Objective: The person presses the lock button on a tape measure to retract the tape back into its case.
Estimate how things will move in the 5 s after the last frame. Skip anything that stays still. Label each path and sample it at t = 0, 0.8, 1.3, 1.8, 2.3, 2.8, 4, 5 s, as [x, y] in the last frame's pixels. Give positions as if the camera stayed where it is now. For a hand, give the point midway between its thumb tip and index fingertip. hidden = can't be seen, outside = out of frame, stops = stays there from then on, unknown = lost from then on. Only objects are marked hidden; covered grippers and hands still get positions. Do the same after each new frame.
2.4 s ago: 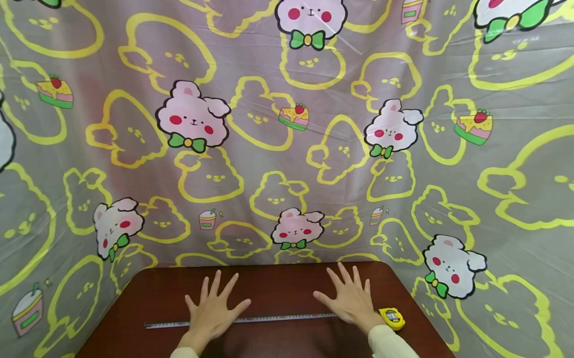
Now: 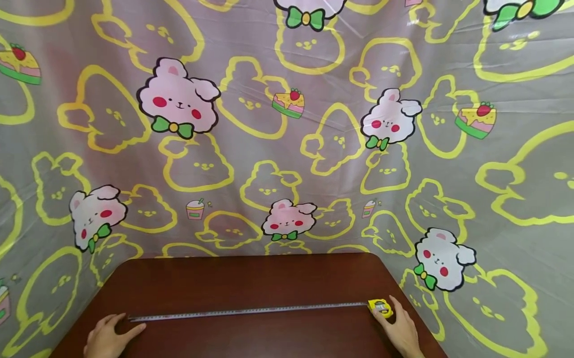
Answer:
yellow tape measure: [380, 308] [379, 309] [382, 307] [389, 301] [393, 296] [399, 291] [398, 293] [390, 292]
right hand: [382, 304] [374, 307] [377, 305] [385, 298] [387, 293] [391, 287] [391, 289] [381, 289]

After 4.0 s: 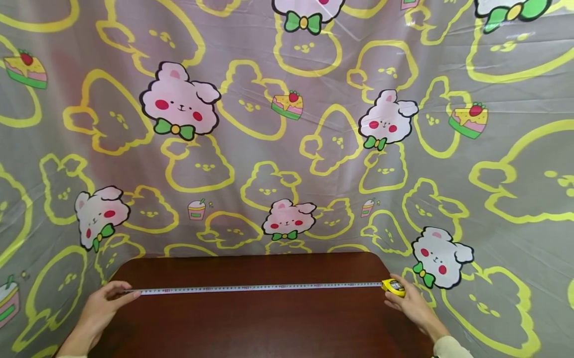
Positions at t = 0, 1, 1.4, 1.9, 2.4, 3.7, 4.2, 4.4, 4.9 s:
yellow tape measure: [394, 287] [386, 287] [382, 288] [378, 288] [374, 289] [363, 290] [358, 290] [356, 290] [352, 291]
left hand: [135, 290] [142, 291] [145, 292] [149, 293] [150, 294] [162, 293] [166, 296] [168, 298] [171, 297]
right hand: [389, 286] [379, 286] [376, 286] [372, 286] [367, 288] [355, 290] [350, 290] [348, 290] [344, 289]

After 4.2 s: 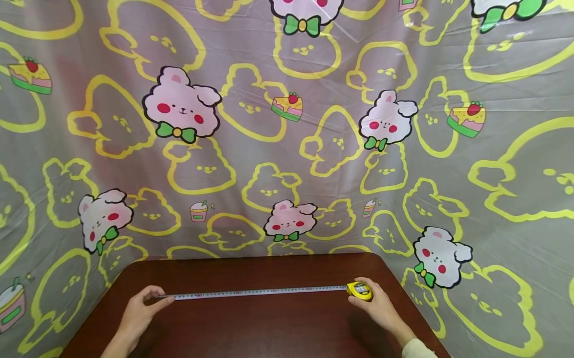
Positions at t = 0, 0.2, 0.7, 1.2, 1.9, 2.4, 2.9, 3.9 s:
yellow tape measure: [360, 290] [357, 291] [354, 291] [351, 291] [345, 291] [342, 292] [336, 293] [334, 294]
left hand: [169, 297] [171, 299] [174, 298] [178, 298] [181, 298] [183, 299] [185, 299] [194, 299]
right hand: [352, 290] [350, 290] [346, 290] [343, 291] [337, 292] [334, 292] [328, 294] [325, 294]

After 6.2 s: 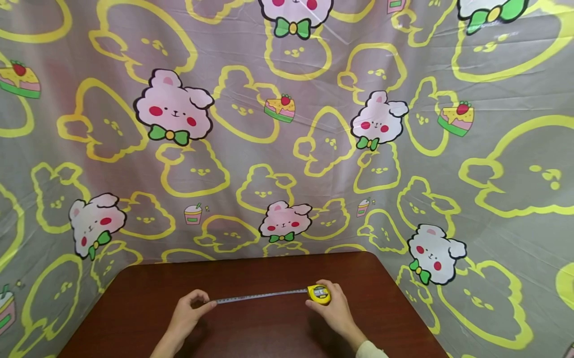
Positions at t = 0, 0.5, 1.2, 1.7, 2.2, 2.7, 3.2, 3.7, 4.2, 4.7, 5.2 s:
yellow tape measure: [319, 293] [317, 295] [313, 297] [306, 298] [303, 300] [297, 301] [294, 302] [290, 305] [284, 308] [281, 309] [278, 310]
left hand: [213, 302] [216, 299] [219, 298] [222, 298] [226, 300] [232, 301] [236, 302] [241, 305] [245, 306] [252, 306] [260, 307]
right hand: [311, 293] [309, 295] [304, 297] [298, 299] [293, 300] [288, 302] [286, 303] [281, 306] [275, 309] [271, 310] [269, 311]

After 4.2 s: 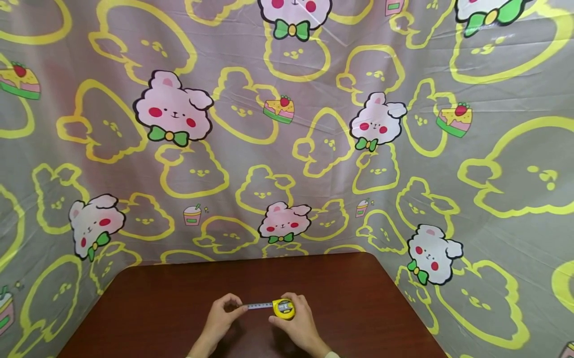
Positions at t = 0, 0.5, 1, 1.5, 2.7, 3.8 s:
yellow tape measure: [283, 308] [280, 309] [277, 311] [275, 311] [279, 310] [272, 321]
left hand: [244, 307] [252, 307] [259, 307] [262, 306] [260, 297] [254, 296]
right hand: [275, 309] [271, 310] [268, 312] [266, 311] [269, 309] [264, 322]

